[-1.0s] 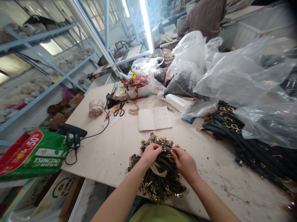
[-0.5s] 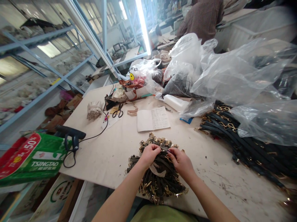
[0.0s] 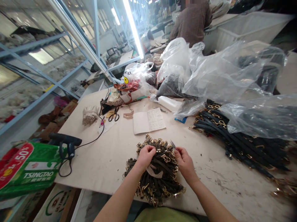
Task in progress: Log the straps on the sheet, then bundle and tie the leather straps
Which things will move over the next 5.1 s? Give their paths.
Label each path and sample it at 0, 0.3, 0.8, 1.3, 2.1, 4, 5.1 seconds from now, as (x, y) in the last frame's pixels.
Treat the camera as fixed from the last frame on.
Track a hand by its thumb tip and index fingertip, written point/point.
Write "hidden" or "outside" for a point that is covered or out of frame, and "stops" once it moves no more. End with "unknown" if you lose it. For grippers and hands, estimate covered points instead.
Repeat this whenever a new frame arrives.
dark olive strap bundle with gold clasps: (155, 171) (159, 171) (165, 171) (166, 170) (165, 170) (157, 167) (154, 171)
small thread snips: (174, 148) (188, 154) (196, 159) (194, 154) (193, 157) (192, 155) hidden
left hand: (155, 150)/(156, 151) (158, 149)/(161, 147) (172, 164)/(172, 161) (169, 160)/(171, 157) (170, 161)/(172, 158) (173, 174)/(173, 173) (175, 150)/(169, 148)
right hand: (175, 151)/(174, 150) (190, 157)/(188, 156) (197, 161)/(194, 159) (197, 156)/(193, 156) (195, 159)/(192, 158) (193, 158)/(191, 156) unknown

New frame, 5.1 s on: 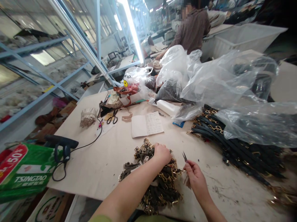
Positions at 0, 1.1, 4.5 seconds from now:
dark olive strap bundle with gold clasps: (151, 176) (155, 176) (125, 186)
small thread snips: hidden (183, 160) (155, 164)
left hand: (172, 155)/(167, 153) (177, 158)/(172, 153) (123, 183)/(129, 182)

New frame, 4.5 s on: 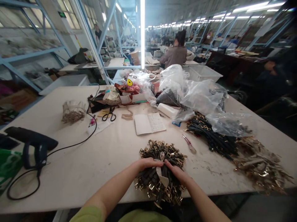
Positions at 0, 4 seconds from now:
dark olive strap bundle with gold clasps: (161, 170) outside
beige strap bundle with gold clasps: (258, 162) outside
left hand: (163, 164)/(160, 167) outside
right hand: (167, 160)/(163, 163) outside

